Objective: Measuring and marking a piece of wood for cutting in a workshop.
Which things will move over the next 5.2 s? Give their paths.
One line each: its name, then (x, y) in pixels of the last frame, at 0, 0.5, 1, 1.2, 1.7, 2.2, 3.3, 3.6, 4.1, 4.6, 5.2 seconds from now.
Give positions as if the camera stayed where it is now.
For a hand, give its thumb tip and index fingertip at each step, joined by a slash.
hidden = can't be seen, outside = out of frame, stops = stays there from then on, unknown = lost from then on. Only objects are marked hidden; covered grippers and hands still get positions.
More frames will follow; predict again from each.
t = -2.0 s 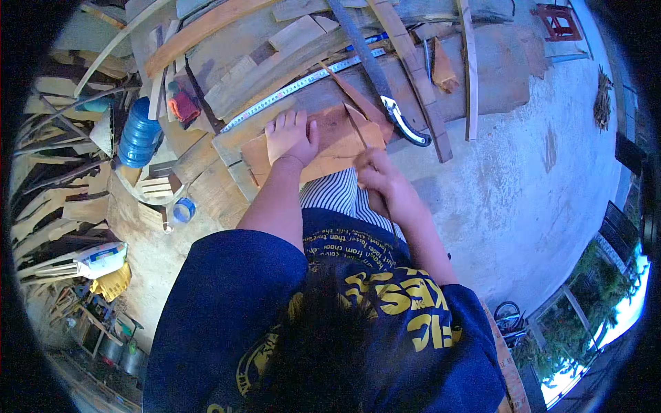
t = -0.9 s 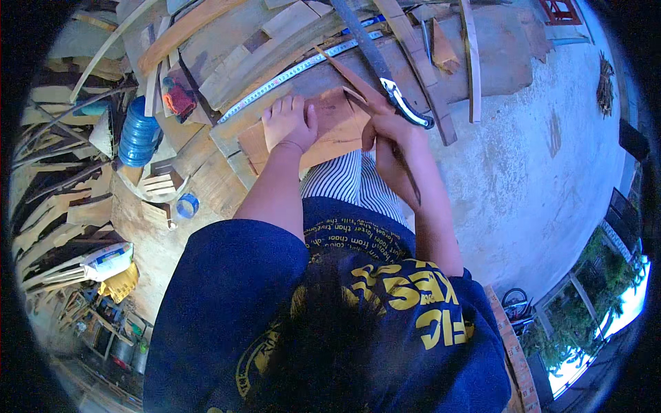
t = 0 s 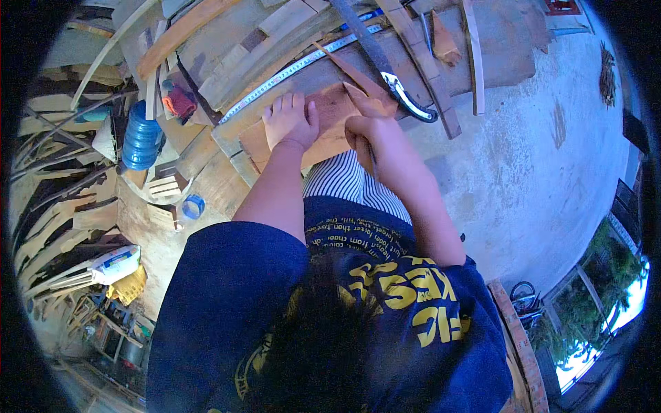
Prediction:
right hand: (360, 142)/(360, 137) (365, 157)/(361, 152) (370, 142)/(365, 141) (373, 145)/(369, 144) (366, 152)/(363, 145) (369, 153)/(363, 146) (371, 146)/(367, 143) (371, 137)/(364, 135) (366, 126)/(351, 108) (362, 124)/(350, 91) (368, 133)/(353, 96)

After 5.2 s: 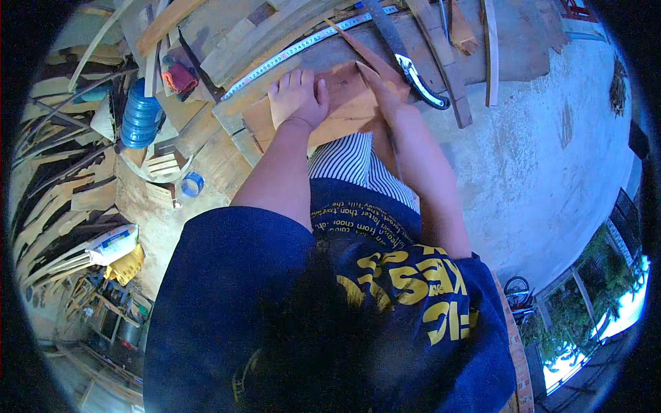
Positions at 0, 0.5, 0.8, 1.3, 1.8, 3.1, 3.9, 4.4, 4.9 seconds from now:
dark hacksaw blade: (389, 129) (398, 134) (389, 133) (409, 157) (414, 165) (383, 124) (378, 120) (386, 109) (384, 112)
right hand: (385, 116)/(372, 76) (394, 134)/(384, 89) (385, 130)/(378, 87) (377, 140)/(369, 104) (403, 152)/(391, 126) (378, 114)/(375, 75) (373, 106)/(364, 74) (366, 88)/(364, 72) (381, 105)/(374, 100)

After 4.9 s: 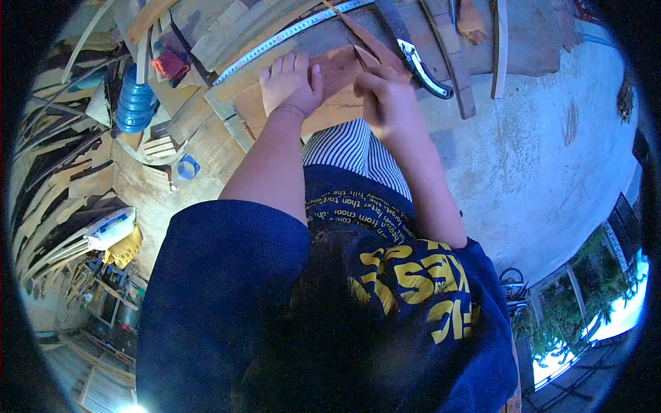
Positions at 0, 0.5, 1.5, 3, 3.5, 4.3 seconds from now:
dark hacksaw blade: (376, 101) (394, 136) (382, 138) (390, 112) (398, 103) (417, 105)
right hand: (373, 94)/(366, 89) (380, 127)/(372, 118) (390, 163)/(375, 139) (390, 127)/(392, 115) (393, 110)/(391, 100) (406, 114)/(410, 112)

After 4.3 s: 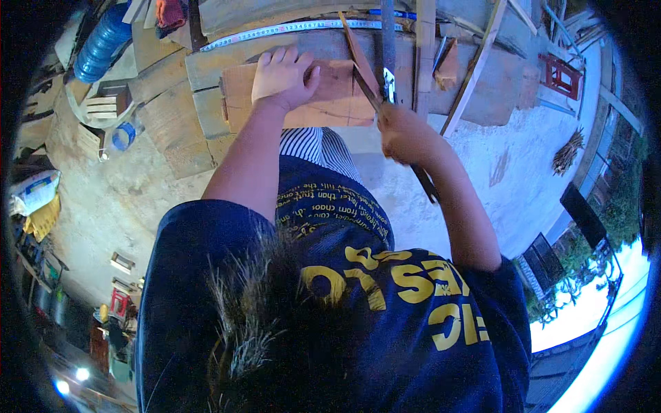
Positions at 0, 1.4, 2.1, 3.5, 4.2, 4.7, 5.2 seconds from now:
reddish-brown wooden board: (305, 98) (310, 92) (304, 87) (296, 72) (355, 140) (384, 136) (407, 122)
dark hacksaw blade: (393, 129) (361, 122) (349, 100) (396, 157) (406, 184) (425, 181) (399, 213)
left hand: (316, 71)/(306, 59) (310, 69)/(301, 53) (306, 64)/(295, 50) (294, 36)/(285, 40) (352, 127)/(349, 150) (399, 114)/(392, 123) (391, 63)/(419, 73)
right hand: (381, 134)/(384, 133) (360, 139)/(363, 124) (348, 119)/(353, 106) (394, 193)/(388, 190) (400, 220)/(390, 221) (406, 222)/(404, 215) (406, 244)/(432, 221)

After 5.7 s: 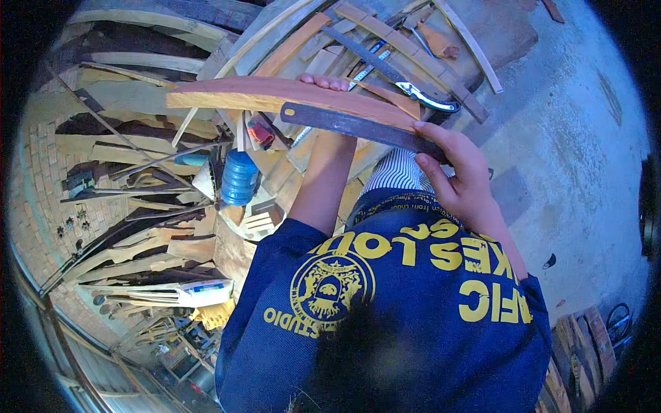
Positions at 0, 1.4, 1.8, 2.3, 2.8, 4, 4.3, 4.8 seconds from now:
reddish-brown wooden board: (299, 98) (329, 122) (347, 136) (351, 140) stops
dark hacksaw blade: (372, 130) hidden (438, 143) (385, 129) (377, 125) (377, 133) (377, 137) hidden
left hand: (294, 94)/(305, 82) (293, 128)/(305, 127) (320, 119)/(317, 129) (346, 120)/(334, 117) (350, 122)/(336, 120) (347, 127)/(335, 124) (350, 124)/(337, 120) (349, 120)/(336, 119)
right hand: (423, 159)/(422, 126) (504, 170)/(500, 166) (459, 166)/(458, 158) (405, 150)/(402, 138) (391, 143)/(393, 141) (394, 153)/(391, 146) (393, 160)/(393, 152) (551, 281)/(530, 290)

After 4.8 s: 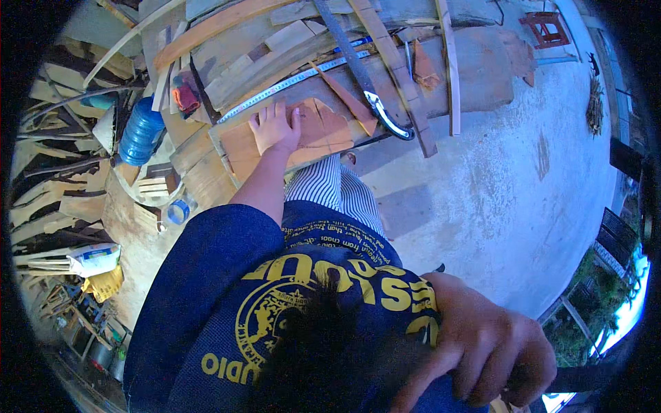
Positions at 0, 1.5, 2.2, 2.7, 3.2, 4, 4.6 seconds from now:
reddish-brown wooden board: (292, 137) (295, 140) (299, 139) (302, 112) (306, 119) (302, 111) (304, 114)
dark hacksaw blade: hidden (455, 196) (343, 140) (341, 143) (340, 151) (329, 130) (328, 115)
left hand: (296, 112)/(280, 104) (291, 113)/(274, 104) (302, 128)/(287, 114) (301, 126)/(289, 106) (303, 138)/(293, 116) (296, 135)/(285, 111) (296, 137)/(292, 106)
right hand: (528, 394)/(513, 391) (447, 201)/(446, 190) (357, 169)/(356, 157) (353, 179)/(352, 157) (356, 184)/(351, 163) (343, 162)/(342, 146) (341, 150)/(337, 130)

